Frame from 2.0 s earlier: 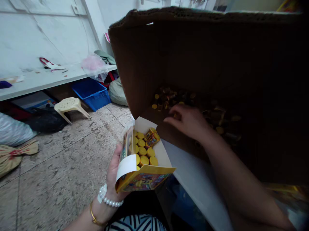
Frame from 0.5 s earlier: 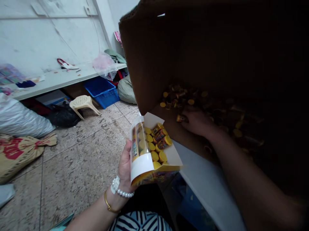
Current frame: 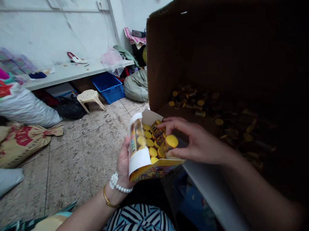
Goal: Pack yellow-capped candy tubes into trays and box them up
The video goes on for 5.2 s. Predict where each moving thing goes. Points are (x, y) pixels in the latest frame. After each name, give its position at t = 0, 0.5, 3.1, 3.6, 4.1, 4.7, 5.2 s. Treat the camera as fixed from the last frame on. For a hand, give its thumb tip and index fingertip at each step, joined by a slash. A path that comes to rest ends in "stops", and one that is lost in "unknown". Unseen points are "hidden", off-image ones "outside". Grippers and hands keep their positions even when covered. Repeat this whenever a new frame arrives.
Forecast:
yellow windowed candy box: (153, 149) (151, 160) hidden hidden hidden (132, 172) (137, 160)
yellow-capped candy tube: (161, 138) (162, 152) hidden hidden hidden (148, 167) (149, 152)
yellow-capped candy tube: (170, 143) (165, 162) hidden hidden hidden (148, 182) (150, 164)
yellow-capped candy tube: hidden hidden hidden hidden hidden (144, 201) (149, 180)
yellow-capped candy tube: hidden hidden hidden hidden hidden (142, 140) (143, 131)
yellow-capped candy tube: hidden hidden hidden hidden (148, 137) (141, 150) (143, 140)
left hand: (130, 135)/(150, 130) (131, 143)/(152, 141) unknown
right hand: (171, 151)/(168, 139) (218, 147)/(215, 143) (191, 119)/(193, 118) (194, 115)/(198, 111) (148, 140)/(144, 127) (156, 126)/(155, 119) (174, 114)/(174, 109)

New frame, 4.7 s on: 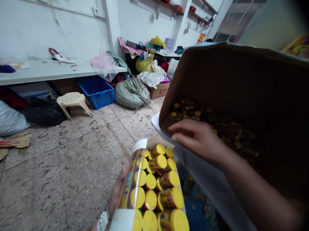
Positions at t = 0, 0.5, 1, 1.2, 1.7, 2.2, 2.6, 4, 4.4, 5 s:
yellow windowed candy box: (152, 189) (152, 174) (156, 171) (157, 165) (157, 166) (154, 169) (153, 160) (151, 159) (149, 164) (155, 160)
yellow-capped candy tube: (168, 181) (165, 164) (168, 158) (169, 156) (170, 156) hidden hidden hidden hidden hidden
yellow-capped candy tube: (170, 198) (167, 178) (167, 175) (171, 167) (172, 168) hidden hidden hidden hidden hidden
yellow-capped candy tube: (173, 221) (170, 195) (176, 188) (175, 183) (177, 185) (174, 178) (173, 173) (169, 169) (169, 176) (175, 172)
yellow-capped candy tube: (157, 151) (155, 142) (158, 139) (158, 136) (157, 135) (156, 133) (155, 132) (151, 130) (150, 133) hidden
yellow-capped candy tube: (158, 163) (156, 151) (157, 148) (159, 144) (158, 143) (157, 141) (157, 140) (153, 138) (151, 143) hidden
yellow-capped candy tube: hidden (182, 121) (161, 154) (159, 153) (159, 154) (159, 151) (160, 149) (155, 148) (154, 153) (158, 150)
yellow-capped candy tube: hidden hidden hidden hidden hidden (163, 163) (162, 161) (157, 159) (155, 166) (161, 162)
yellow-capped candy tube: hidden hidden hidden hidden hidden hidden hidden (159, 175) (157, 183) (163, 176)
left hand: (131, 167)/(151, 160) (131, 153)/(154, 149) (136, 151)/(153, 144) (137, 147)/(157, 142) (136, 150)/(152, 147) (135, 154)/(147, 154) (137, 148)/(150, 146) (133, 147)/(142, 143) (130, 151)/(141, 146) (139, 147)/(148, 145)
right hand: (173, 137)/(169, 130) (180, 125)/(179, 120) (165, 166)/(169, 161) (185, 118)/(186, 120) (193, 114)/(196, 112) (161, 165)/(155, 156) (168, 131)/(165, 126) (187, 109)/(187, 108) (182, 117)/(185, 115) (161, 138)/(158, 130)

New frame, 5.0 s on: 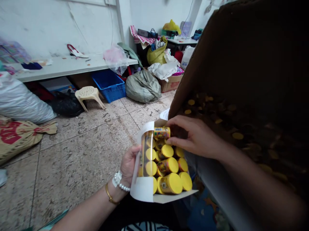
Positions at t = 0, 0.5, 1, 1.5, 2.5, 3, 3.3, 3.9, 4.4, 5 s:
yellow windowed candy box: (161, 163) (166, 168) (165, 156) (164, 162) (162, 178) (162, 173) (162, 178) (170, 181) (165, 173) (160, 166)
yellow-capped candy tube: (184, 182) (189, 187) (186, 172) (186, 180) (188, 199) (188, 193) (187, 194) (195, 203) (191, 194) (187, 186)
yellow-capped candy tube: (168, 166) (175, 173) (171, 160) hidden hidden hidden hidden hidden hidden hidden
yellow-capped candy tube: (170, 184) (179, 191) (173, 173) (172, 179) (172, 192) (173, 193) (174, 197) (180, 200) (175, 192) (171, 184)
yellow-capped candy tube: (162, 133) (169, 137) (163, 132) (162, 135) (160, 140) (161, 138) (162, 139) (167, 134) (161, 133) (156, 131)
yellow-capped candy tube: hidden hidden hidden hidden (175, 151) (180, 152) (179, 147) (177, 138) (188, 132) (163, 147)
left hand: (144, 147)/(155, 145) (146, 150)/(157, 150) (148, 145)/(161, 140) unknown
right hand: (170, 139)/(167, 129) (168, 140)/(171, 139) (189, 116)/(189, 115) (198, 126)/(201, 125) (175, 159)/(161, 162) (172, 163)/(164, 160) (165, 160)/(164, 163) (165, 140)/(168, 129) (183, 132)/(175, 119) (168, 151)/(166, 143)

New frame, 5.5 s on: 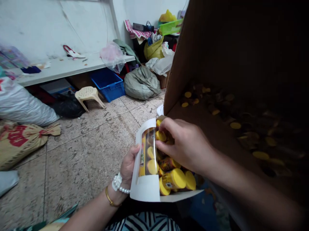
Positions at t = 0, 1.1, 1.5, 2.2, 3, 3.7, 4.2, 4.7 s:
yellow windowed candy box: (163, 163) (160, 154) (156, 152) (156, 154) (151, 156) (149, 158) (150, 157) (152, 156)
yellow-capped candy tube: (190, 180) (184, 163) (181, 163) (176, 163) (173, 169) (172, 171) (172, 173) (175, 175)
yellow-capped candy tube: (174, 179) (169, 162) (166, 163) (160, 159) (159, 168) (158, 176) (158, 172) (160, 175)
yellow-capped candy tube: (162, 135) (168, 136) (162, 138) (150, 136) (146, 144) (149, 146) stops
left hand: (143, 145)/(154, 141) (145, 138)/(156, 136) (142, 140)/(154, 138) (137, 138)/(156, 132) (130, 145)/(147, 140) (133, 146)/(144, 143) (132, 146)/(146, 140) (133, 148)/(147, 140)
right hand: (158, 141)/(162, 136) (163, 147)/(163, 137) (159, 147)/(156, 136) unknown

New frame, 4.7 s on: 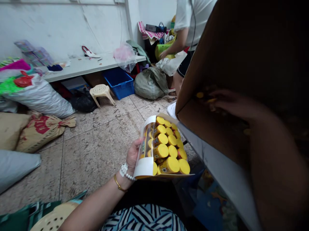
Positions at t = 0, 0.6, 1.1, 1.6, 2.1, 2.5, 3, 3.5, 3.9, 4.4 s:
yellow windowed candy box: (162, 149) (159, 149) (200, 143) (251, 174) (246, 173) (242, 168) (239, 170) (245, 170) (250, 172) (249, 174)
left hand: (146, 139)/(157, 134) (140, 138)/(152, 135) (174, 138)/(182, 136) (228, 207)/(235, 209) (199, 139)/(200, 132) (235, 153)/(224, 126) (202, 155)/(225, 146) (229, 146)/(223, 128) (256, 163)/(244, 133) (255, 163)/(250, 137)

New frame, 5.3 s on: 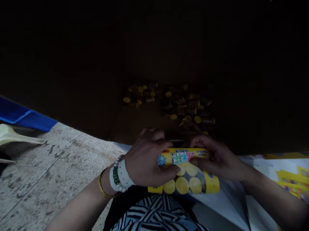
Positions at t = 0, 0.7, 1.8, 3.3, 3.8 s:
yellow windowed candy box: (184, 171) (182, 170) (184, 170) (182, 168) (177, 163)
left hand: (177, 171)/(175, 152) (157, 158)/(153, 144) (165, 153)/(163, 145) (162, 151)/(161, 149) (168, 147)/(167, 143)
right hand: (192, 159)/(190, 151) (192, 151)/(187, 148) (197, 152)/(194, 148) (188, 150)/(185, 148) (188, 145)/(186, 148)

